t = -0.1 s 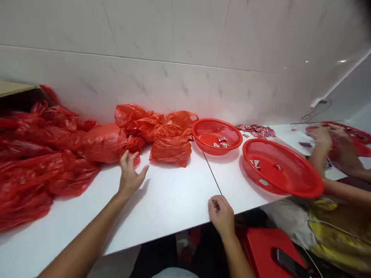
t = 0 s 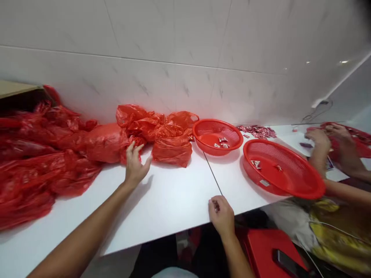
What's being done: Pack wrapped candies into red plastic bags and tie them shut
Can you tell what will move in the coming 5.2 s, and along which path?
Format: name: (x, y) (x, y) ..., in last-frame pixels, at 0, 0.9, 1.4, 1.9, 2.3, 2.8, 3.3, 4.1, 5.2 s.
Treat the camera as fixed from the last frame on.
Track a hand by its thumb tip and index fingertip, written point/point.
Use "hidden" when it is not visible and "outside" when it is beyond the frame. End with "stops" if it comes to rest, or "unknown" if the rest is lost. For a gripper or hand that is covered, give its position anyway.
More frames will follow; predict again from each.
red plastic bag: hidden (154, 94) (155, 140) (156, 189) (172, 202) (189, 181) (196, 194) (204, 200) (194, 204)
left hand: (153, 158)/(145, 146) (122, 69)/(139, 80) unknown
right hand: (211, 201)/(211, 203) (209, 201)/(208, 201) (174, 172)/(174, 164) (164, 203)/(171, 174) (216, 172)/(211, 181) (213, 174)/(197, 177) (245, 207)/(247, 189) (209, 213)/(210, 186) (287, 188)/(284, 186)

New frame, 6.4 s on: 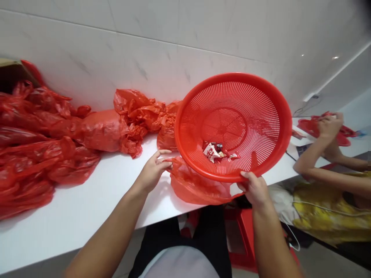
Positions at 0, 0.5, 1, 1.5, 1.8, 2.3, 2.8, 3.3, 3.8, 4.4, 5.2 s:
red plastic bag: (200, 188) (194, 176) (192, 178) (188, 182) (187, 181) (187, 186) (191, 168) (195, 185) (195, 186) (204, 185) (204, 183)
large red plastic colander: (233, 127) (227, 125) (222, 117) (298, 140) (273, 154) stops
left hand: (173, 163)/(171, 153) (173, 154)/(167, 143) (162, 148)/(162, 141) (157, 149)/(160, 141) (163, 151)/(160, 140) (171, 162)/(163, 137) (163, 151)/(169, 137) (199, 157)/(199, 141) (196, 165)/(195, 153) (208, 182)/(204, 150) (181, 160)/(182, 167)
right hand: (241, 171)/(248, 180) (233, 170)/(232, 169) (223, 169)/(225, 163) (277, 165)/(272, 161) (273, 169)/(260, 165) (216, 195)/(221, 197) (229, 173)/(229, 161) (189, 152)/(185, 166) (196, 151)/(195, 171) (207, 161)/(201, 177) (239, 177)/(229, 172)

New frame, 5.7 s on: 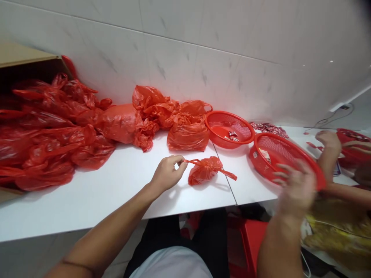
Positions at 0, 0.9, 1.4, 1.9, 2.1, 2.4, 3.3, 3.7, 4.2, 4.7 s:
red plastic bag: (205, 171) (187, 193) (149, 182) (63, 137) stops
red plastic bag: hidden hidden hidden hidden hidden hidden (195, 95) (197, 70) (225, 189) (238, 176)
left hand: (187, 163)/(186, 170) (199, 188)/(202, 167) (152, 155)/(155, 155) (132, 172)/(125, 163) (152, 185)/(147, 173) (152, 185)/(148, 173) (152, 187)/(148, 175) (148, 187)/(147, 174) (198, 171)/(203, 162) (223, 177)/(229, 172)

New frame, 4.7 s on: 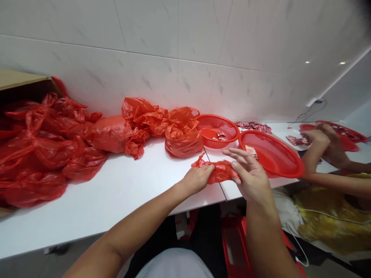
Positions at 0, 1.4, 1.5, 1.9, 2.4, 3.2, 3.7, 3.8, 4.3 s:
red plastic bag: (219, 171) (191, 181) (190, 181) (197, 178) (195, 180) (196, 184) stops
large red plastic colander: (271, 154) (271, 154) (271, 154) (269, 154) (254, 135) (208, 148) (274, 144) (269, 149) (263, 149)
left hand: (209, 175)/(214, 171) (181, 192)/(181, 173) (180, 192)/(182, 171) (180, 187)/(184, 172) (184, 169)/(188, 169) (176, 169)/(174, 165) (175, 166)/(175, 166) (177, 164)/(176, 168) (180, 162)/(177, 165)
right hand: (230, 162)/(228, 151) (196, 197)/(189, 180) (200, 191)/(194, 179) (274, 169)/(275, 175) (255, 176)/(257, 179) (228, 178)/(230, 178) (269, 167)/(270, 168) (270, 165)/(272, 167) (226, 184)/(231, 183)

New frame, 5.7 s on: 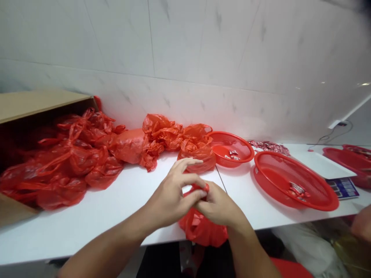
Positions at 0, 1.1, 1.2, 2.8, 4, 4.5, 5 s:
red plastic bag: (203, 225) (190, 217) (190, 217) hidden hidden hidden hidden
red plastic bag: hidden hidden hidden hidden hidden (179, 136) (129, 108)
red bag stuffed with plastic bags: (197, 153) (197, 153) (197, 153) (197, 153) (188, 174) (194, 171) (199, 169)
left hand: (202, 192)/(207, 191) (197, 188)/(201, 196) (195, 187)/(195, 196) (144, 144)/(144, 137) (187, 163)/(189, 159) (174, 121)/(176, 126) (91, 79)/(107, 82)
right hand: (189, 203)/(190, 195) (204, 194)/(193, 196) (203, 196)/(194, 196) (220, 210)/(218, 212) (201, 180)/(203, 174) unknown

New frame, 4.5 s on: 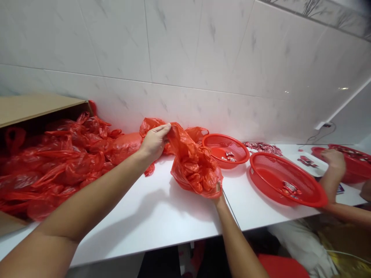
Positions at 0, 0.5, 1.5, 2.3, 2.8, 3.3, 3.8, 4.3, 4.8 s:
red plastic bag: (177, 140) (127, 113) (194, 196) (194, 202) (199, 197) (199, 197) (202, 193) (201, 198) (204, 194)
red plastic colander: (227, 151) (227, 151) (227, 151) (227, 151) (226, 150) (225, 146) (222, 137) (220, 153) (245, 133)
red bag stuffed with plastic bags: (192, 174) (196, 172) (188, 156) stops
left hand: (172, 125)/(174, 130) (90, 86)/(106, 88) (191, 198)/(196, 196) (189, 215)/(198, 198) (191, 199)/(188, 197) (184, 194)/(180, 187) (186, 190)/(190, 173) (190, 183)/(192, 169) (190, 185)/(187, 168)

